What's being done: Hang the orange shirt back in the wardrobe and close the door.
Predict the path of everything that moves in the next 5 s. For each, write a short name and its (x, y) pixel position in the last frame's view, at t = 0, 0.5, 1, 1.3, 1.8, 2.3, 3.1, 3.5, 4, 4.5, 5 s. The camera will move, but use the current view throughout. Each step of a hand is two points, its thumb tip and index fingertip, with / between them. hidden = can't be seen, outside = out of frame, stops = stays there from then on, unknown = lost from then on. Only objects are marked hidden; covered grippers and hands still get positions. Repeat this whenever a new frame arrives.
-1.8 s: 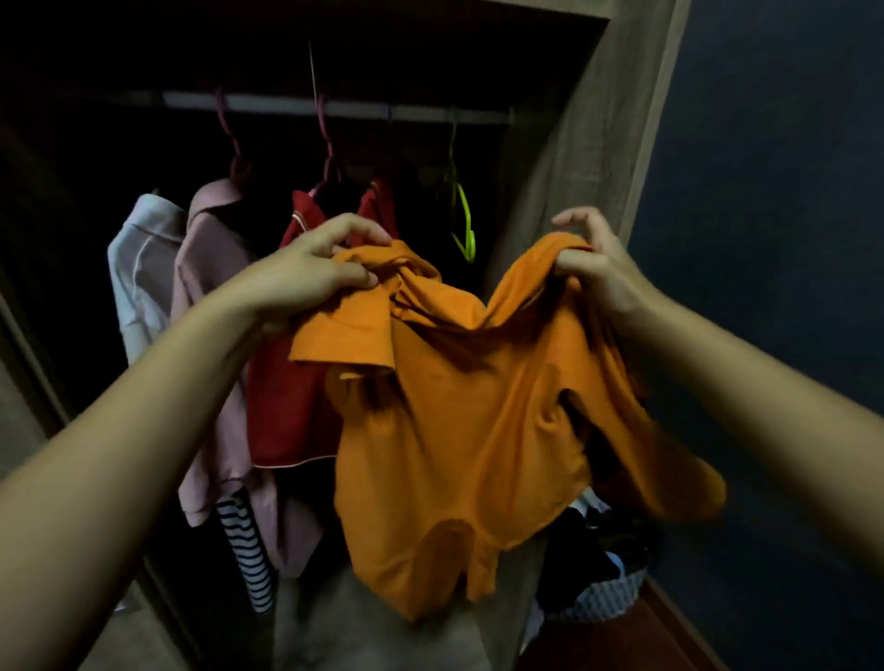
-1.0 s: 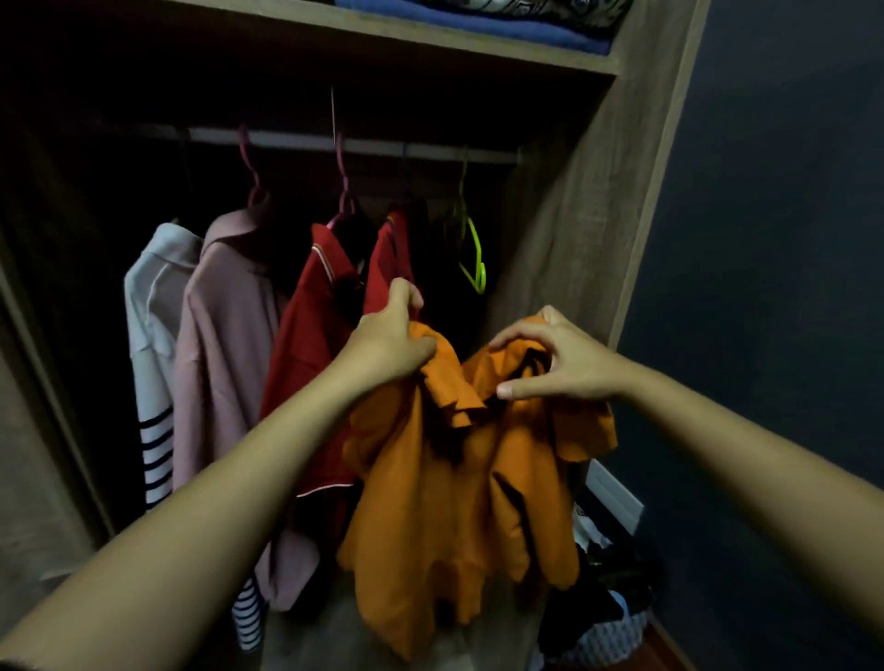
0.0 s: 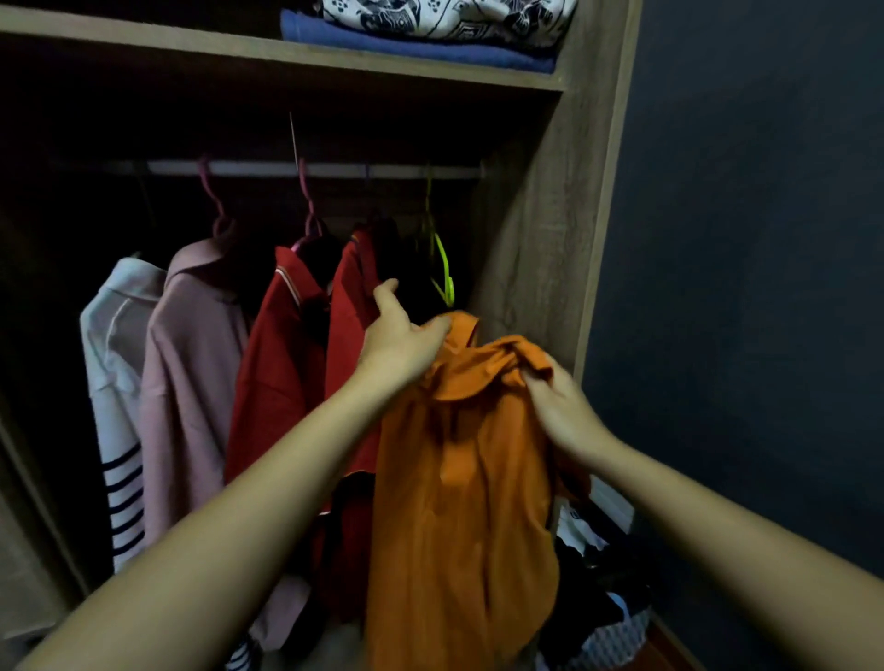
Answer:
orange T-shirt: (463, 491) (530, 497) (474, 507) (428, 499) (439, 483) (477, 448) (527, 409) (526, 416) (521, 429) (492, 458) (455, 493)
lime green plastic hanger: (441, 263) (441, 263) (441, 263) (441, 263) (441, 263) (441, 263) (440, 235) (436, 243) (386, 276) (365, 343) (357, 325)
left hand: (453, 320)/(419, 293) (451, 345)/(456, 354) (461, 350)/(449, 350) (381, 296)/(382, 330) (339, 305)/(338, 300) (376, 315)/(383, 304) (466, 248)/(438, 245) (459, 261)/(435, 254) (277, 344)/(298, 321) (230, 393)/(257, 368) (324, 397)/(320, 361)
right hand: (510, 361)/(493, 353) (505, 361)/(491, 361) (518, 366)/(519, 400) (503, 425)/(497, 432) (563, 320)/(538, 313) (543, 287)/(526, 258) (547, 279)/(539, 260) (541, 283)/(535, 260) (544, 302)/(517, 248) (505, 318)/(464, 258) (389, 278)/(383, 249)

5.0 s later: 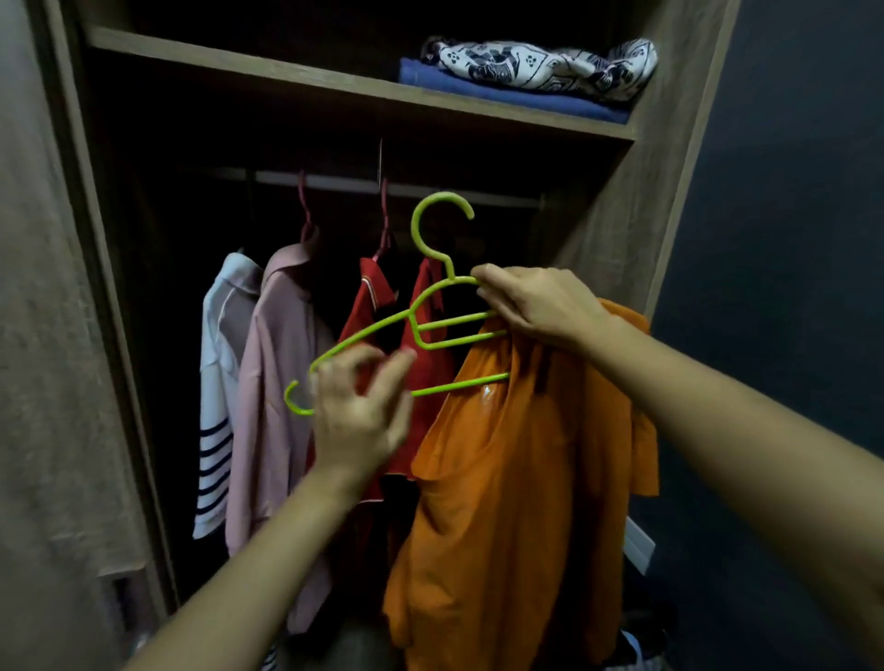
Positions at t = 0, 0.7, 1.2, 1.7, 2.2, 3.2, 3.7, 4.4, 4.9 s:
orange T-shirt: (518, 491) (527, 516) (435, 527) (455, 498) (517, 466) (509, 375) (432, 475) stops
lime green plastic hanger: (453, 329) (522, 385) (463, 375) (490, 352) (540, 308) (507, 245) (511, 246) hidden hidden
wooden sliding wardrobe door: (58, 374) (58, 374) (58, 374) (58, 374) (58, 374) (58, 374) (58, 374) outside outside
left hand: (416, 389)/(415, 358) (374, 416)/(371, 422) (364, 382)/(360, 332) (408, 369)/(401, 381) (496, 317)/(461, 298) (447, 284)/(435, 268) (398, 311)/(381, 277) (90, 485)/(107, 421) (127, 470)/(159, 416)
right hand: (479, 292)/(469, 266) (552, 354)/(539, 330) (569, 376)/(555, 392) (503, 350)/(499, 345) (510, 318)/(516, 317) (495, 274)/(489, 270) (449, 364)/(451, 325) outside/(157, 661) (164, 651)/(158, 628)

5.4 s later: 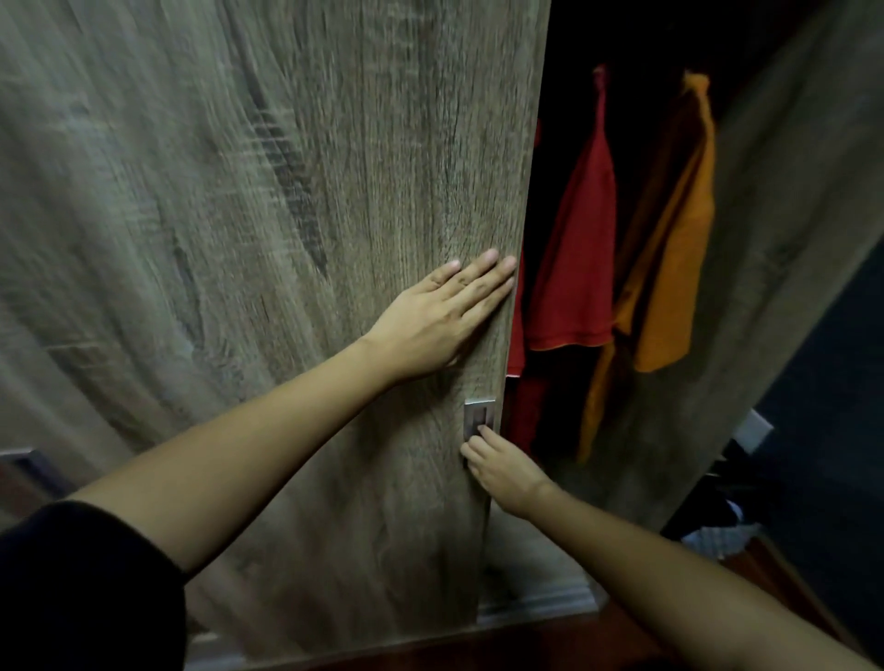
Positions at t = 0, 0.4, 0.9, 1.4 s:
wooden sliding wardrobe door: (276, 311) (470, 275) (617, 258) (661, 258)
left hand: (474, 314)/(512, 269) (635, 301)/(666, 266) (738, 296)/(778, 258) (777, 294)/(791, 267)
right hand: (488, 471)/(471, 447) (620, 460)/(594, 435) (698, 448)/(672, 426) (719, 445)/(690, 423)

